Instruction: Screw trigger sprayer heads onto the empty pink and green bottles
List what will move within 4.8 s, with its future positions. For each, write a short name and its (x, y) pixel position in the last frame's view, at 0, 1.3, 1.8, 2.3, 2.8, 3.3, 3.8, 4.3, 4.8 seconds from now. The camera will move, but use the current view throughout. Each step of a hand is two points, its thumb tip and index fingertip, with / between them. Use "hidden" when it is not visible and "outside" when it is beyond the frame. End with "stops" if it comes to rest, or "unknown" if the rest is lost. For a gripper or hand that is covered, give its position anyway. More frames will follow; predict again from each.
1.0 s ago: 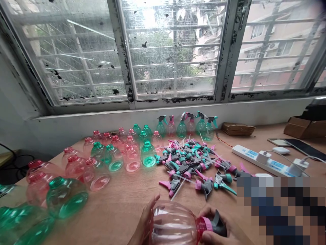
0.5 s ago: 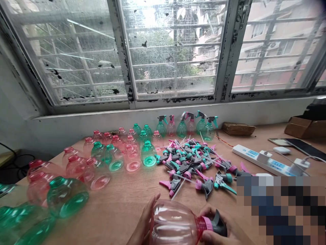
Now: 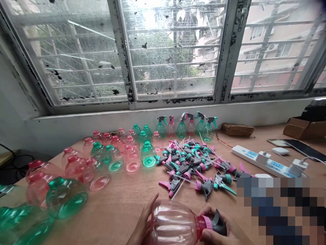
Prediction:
left hand: (148, 219)/(158, 196) (152, 224)/(158, 197) (150, 221)/(156, 199) (151, 216)/(159, 194) (152, 213)/(161, 194) (147, 209)/(159, 191) (151, 211)/(161, 197) (153, 218)/(159, 197) (150, 229)/(158, 196)

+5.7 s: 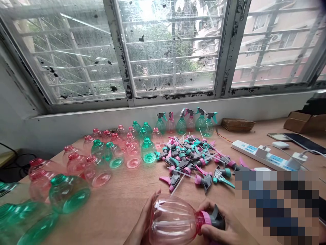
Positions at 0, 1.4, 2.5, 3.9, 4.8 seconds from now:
left hand: outside/(155, 194) (151, 213)/(162, 192) (153, 214)/(162, 192) outside/(153, 193) outside/(154, 194)
right hand: (200, 231)/(199, 221) (201, 224)/(199, 218) (200, 222)/(200, 219) (200, 224)/(199, 219) (199, 225)/(199, 220)

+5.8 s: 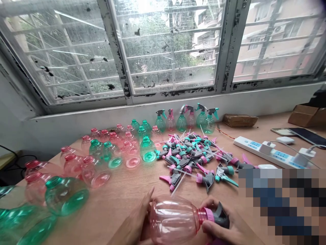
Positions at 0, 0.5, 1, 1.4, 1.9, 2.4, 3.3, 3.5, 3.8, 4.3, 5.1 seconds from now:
left hand: (159, 239)/(155, 187) (157, 239)/(157, 191) (156, 236)/(155, 192) (158, 234)/(155, 190) (157, 241)/(155, 194) (156, 235)/(154, 191) (158, 243)/(156, 190) (158, 242)/(154, 191) (156, 242)/(155, 192) (160, 244)/(157, 188) outside/(153, 189)

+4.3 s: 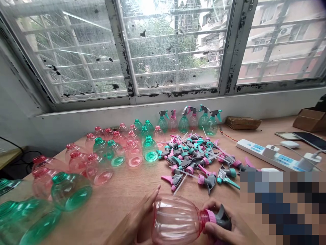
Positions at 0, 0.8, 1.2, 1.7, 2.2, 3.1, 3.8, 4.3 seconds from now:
left hand: (162, 243)/(159, 188) outside/(155, 189) outside/(161, 190) outside/(159, 193) outside/(157, 192) outside/(158, 194) (157, 244)/(155, 196) outside/(159, 196)

